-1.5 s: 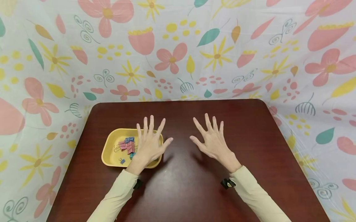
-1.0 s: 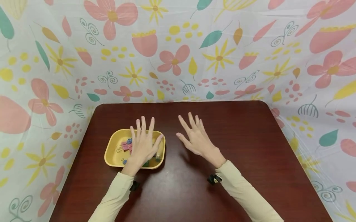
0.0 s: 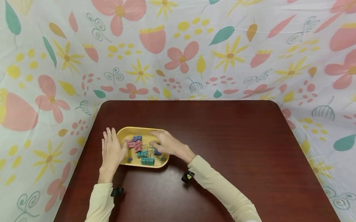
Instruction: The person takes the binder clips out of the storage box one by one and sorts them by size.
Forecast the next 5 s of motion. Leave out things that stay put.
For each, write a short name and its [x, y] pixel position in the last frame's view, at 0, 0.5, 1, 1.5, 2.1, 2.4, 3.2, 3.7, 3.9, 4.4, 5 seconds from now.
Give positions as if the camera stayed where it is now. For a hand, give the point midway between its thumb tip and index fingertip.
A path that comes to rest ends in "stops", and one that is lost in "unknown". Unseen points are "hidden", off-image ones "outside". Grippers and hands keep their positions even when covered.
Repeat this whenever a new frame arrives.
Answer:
large blue binder clip: [157, 152] [156, 152] [154, 153] [156, 141] [175, 131] [183, 132] [184, 136] stops
left hand: [125, 134] [122, 140] stops
right hand: [155, 138] [154, 146] [156, 147] [160, 131] [180, 120] [188, 121] [187, 125] [170, 121] [161, 126] [150, 140] [144, 148]

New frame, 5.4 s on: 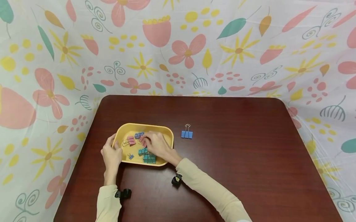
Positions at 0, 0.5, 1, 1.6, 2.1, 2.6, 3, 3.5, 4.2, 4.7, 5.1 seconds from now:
large pink binder clip: [143, 140] [147, 138] [163, 127] [182, 121] [202, 123] [212, 132] [212, 136] stops
right hand: [148, 139] [155, 129] [169, 115] [189, 109] [209, 111] [217, 120] [218, 125] [214, 118] [184, 115] [167, 130] [156, 146]

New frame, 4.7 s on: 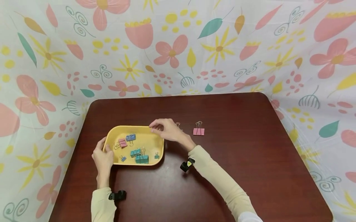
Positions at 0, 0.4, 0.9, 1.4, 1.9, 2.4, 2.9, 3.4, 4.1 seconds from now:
large teal binder clip: [142, 159] [142, 159] [142, 159] [139, 160] [144, 155] [152, 139] [166, 129] [184, 125] [211, 123]
right hand: [156, 129] [146, 145] [145, 156] [142, 161] [146, 145] [154, 128] [170, 118] [189, 114] [219, 111]

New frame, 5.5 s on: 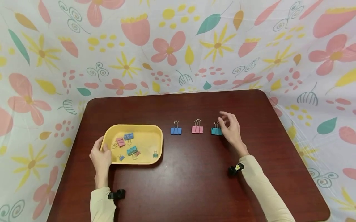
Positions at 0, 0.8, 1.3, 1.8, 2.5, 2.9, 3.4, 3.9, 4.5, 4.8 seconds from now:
medium teal binder clip: [132, 150] [132, 150] [132, 150] [132, 150] [130, 153] [133, 155] [136, 151] [134, 149] [143, 137] [151, 134]
right hand: [225, 116] [187, 109] [161, 116] [142, 131] [133, 152] [136, 155] [137, 149] [138, 150] [148, 132] [156, 126]

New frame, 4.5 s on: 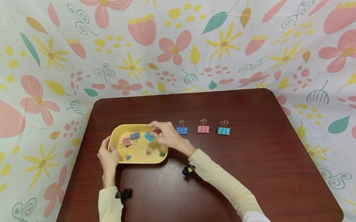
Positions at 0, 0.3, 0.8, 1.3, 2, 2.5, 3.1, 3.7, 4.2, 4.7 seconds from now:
medium teal binder clip: [149, 137] [157, 134] [169, 130] [181, 140] [182, 149] stops
right hand: [154, 132] [163, 126] [174, 121] [185, 131] [186, 142] [178, 132] [151, 126] [128, 136] [126, 143] [129, 148]

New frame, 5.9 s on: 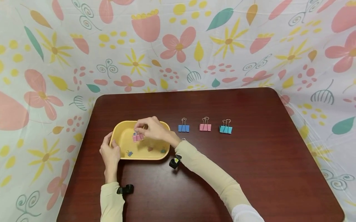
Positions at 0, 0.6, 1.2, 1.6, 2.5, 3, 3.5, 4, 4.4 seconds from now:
medium pink binder clip: [138, 138] [152, 135] [171, 132] [189, 134] [204, 147] [203, 147] [203, 147] [203, 147] hidden
right hand: [140, 130] [155, 127] [175, 124] [192, 126] [210, 141] [209, 135] [191, 124] [171, 120] [153, 125]

